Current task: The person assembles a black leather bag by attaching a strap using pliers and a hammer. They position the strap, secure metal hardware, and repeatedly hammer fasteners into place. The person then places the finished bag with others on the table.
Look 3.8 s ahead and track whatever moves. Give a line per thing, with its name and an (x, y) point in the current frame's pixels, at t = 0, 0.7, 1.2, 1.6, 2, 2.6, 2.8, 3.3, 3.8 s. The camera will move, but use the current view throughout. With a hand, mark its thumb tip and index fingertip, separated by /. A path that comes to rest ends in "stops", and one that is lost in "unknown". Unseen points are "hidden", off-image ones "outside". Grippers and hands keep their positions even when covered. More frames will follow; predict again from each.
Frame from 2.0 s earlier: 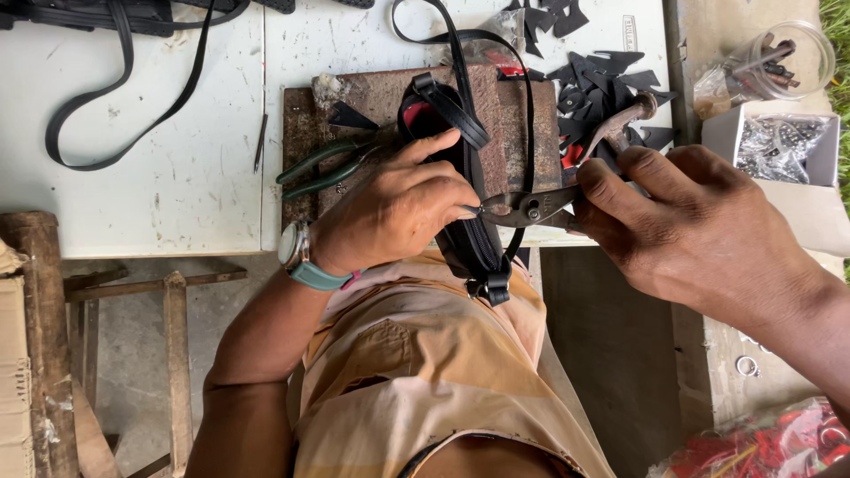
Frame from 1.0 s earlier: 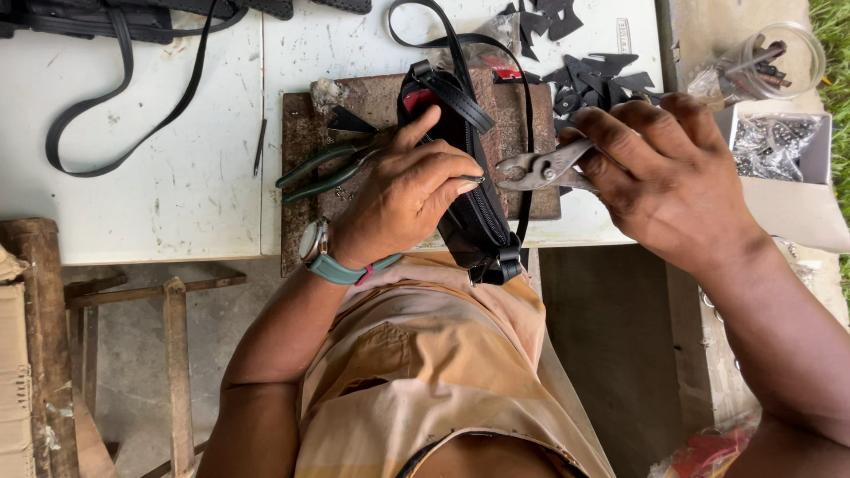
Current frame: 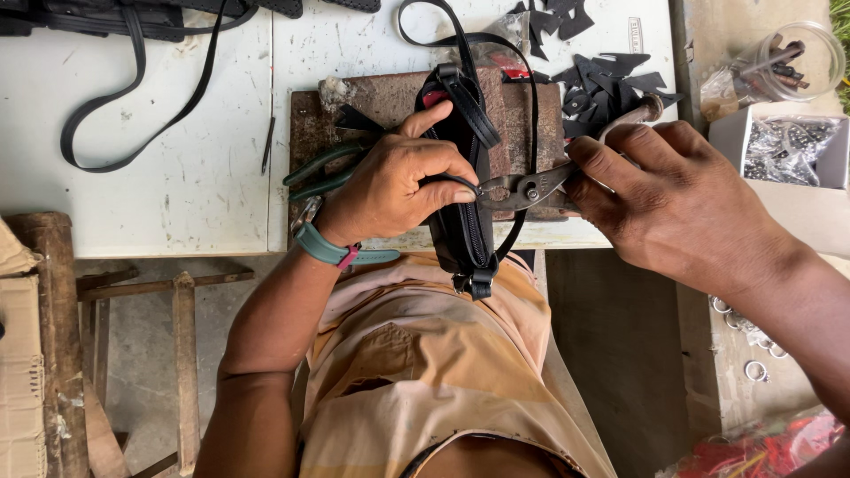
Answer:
black leather bag with red lining and strap: (458, 175) (457, 173) (462, 168) (474, 162) (478, 165) (476, 146) (472, 133) (471, 133) (500, 79)
metal slip-joint pliers: (530, 191) (527, 183) (612, 167) (577, 158) stops
left hand: (475, 195)/(466, 186) (468, 189)/(463, 184) (474, 198)/(475, 185) (488, 185)/(492, 172) (498, 170)/(499, 151) (477, 155)/(469, 133) (495, 149)/(489, 142) (454, 107)/(451, 98) (445, 106)/outside
right hand: (606, 205)/(584, 184) (592, 198)/(568, 181) (610, 201)/(623, 204) (578, 183)/(587, 190) (525, 239)/(545, 170) (514, 189)/(549, 157) (509, 182)/(542, 154) (519, 168)/(552, 142) (585, 122)/(628, 100)

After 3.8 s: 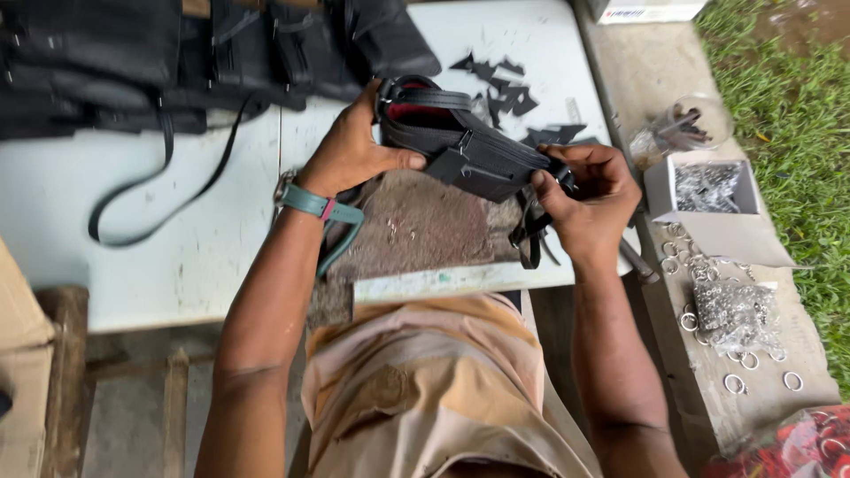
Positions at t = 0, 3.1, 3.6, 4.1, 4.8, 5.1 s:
black leather bag with red lining and strap: (467, 146) (173, 66) hidden hidden hidden hidden
green-handled cutting pliers: (340, 242) (340, 242) (340, 242) (358, 197) (345, 198) (345, 198)
left hand: (426, 169)/(409, 89) (189, 19)/(147, 32) (338, 220)/(300, 187) (333, 239)/(331, 220) (279, 222)/(265, 207) (253, 222)/(245, 214)
right hand: (538, 173)/(567, 154) (451, 146)/(441, 123) (500, 265)/(498, 248) (572, 177)/(569, 173) (528, 140)/(534, 130) (541, 122)/(535, 122)

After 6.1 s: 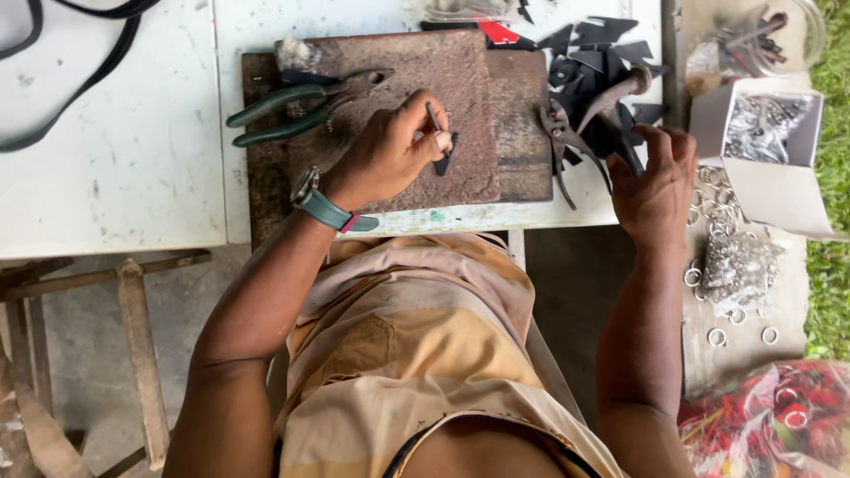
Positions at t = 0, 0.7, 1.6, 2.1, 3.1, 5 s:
metal claw hammer: (624, 139) (712, 75) (550, 122) (559, 119) (614, 117) (619, 121)
thin metal punch: (434, 122) (436, 132) (450, 142) (450, 146) (518, 126) hidden
left hand: (448, 139)/(438, 129) (443, 151)/(437, 138) (449, 166)/(445, 158) (449, 167)/(445, 162) (521, 110)/(511, 112) unknown
right hand: (613, 158)/(636, 133) (668, 106)/(683, 90) (569, 150)/(573, 143) (572, 142)/(575, 126) (604, 128)/(613, 100) (237, 192)/(201, 171)

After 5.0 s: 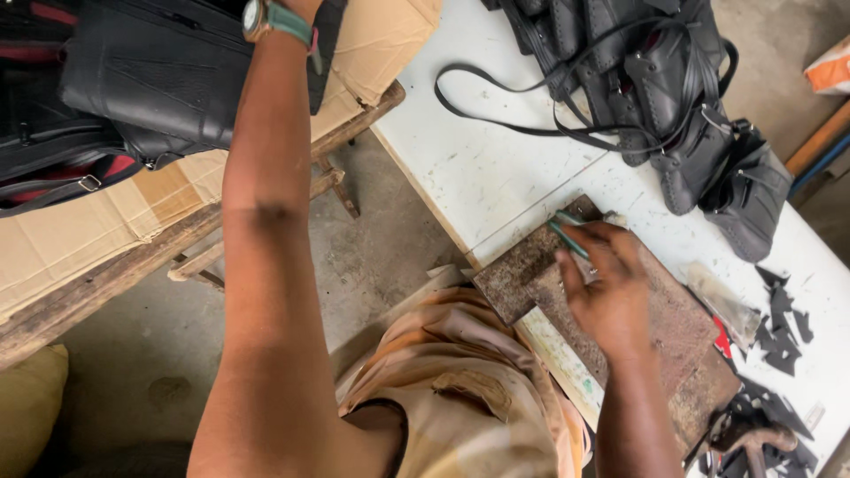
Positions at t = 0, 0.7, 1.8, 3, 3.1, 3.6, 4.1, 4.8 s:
black leather bag with red lining and strap: hidden (342, 15) (586, 256) (519, 339) (566, 334) (706, 325) (682, 359) (802, 443)
right hand: (560, 254)/(568, 230) (508, 227)/(524, 182) (607, 253)/(639, 232) (543, 391)/(546, 353) (678, 435)/(691, 392) outside outside outside

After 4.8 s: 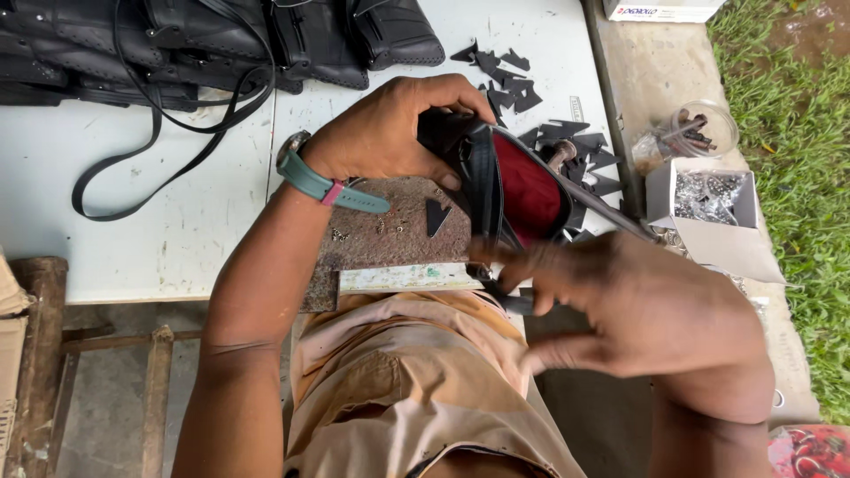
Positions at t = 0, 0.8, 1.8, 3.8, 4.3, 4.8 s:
black leather bag with red lining and strap: (502, 186) (408, 271) (404, 269) (302, 113) (427, 120) (432, 124)
left hand: (456, 193)/(487, 121) (426, 227)/(436, 205) (410, 233)/(423, 205) (290, 90)/(260, 86) (409, 75)/(396, 72) (357, 96)/(348, 89)
right hand: (545, 349)/(510, 256) (458, 222)/(443, 210) (435, 218)/(440, 203) (679, 88)/(685, 56) (562, 75)/(554, 69) (570, 206)/(569, 202)

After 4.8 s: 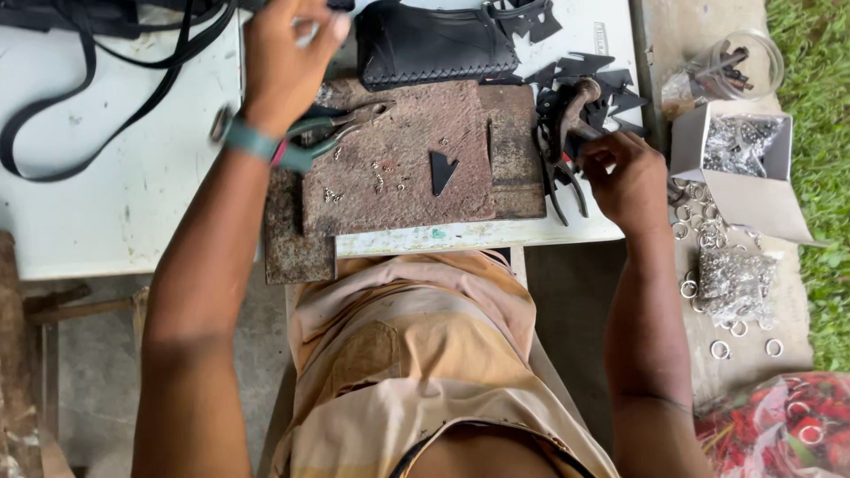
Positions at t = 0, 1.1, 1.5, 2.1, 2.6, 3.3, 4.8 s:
metal slip-joint pliers: (554, 165) (555, 161) (545, 177) (521, 183) (513, 185) (511, 184) (507, 122)
left hand: (345, 20)/(332, 11) (329, 164)/(320, 154) (269, 157)/(244, 120) (335, 187)/(331, 177) (362, 169)/(366, 166) (368, 187)/(377, 191) (333, 193)/(335, 193)
right hand: (588, 156)/(587, 151) (556, 206)/(568, 184) (564, 198)/(568, 200) (537, 208)/(528, 223) (523, 208)/(517, 224) (515, 214)/(510, 227) (483, 172)/(485, 170)

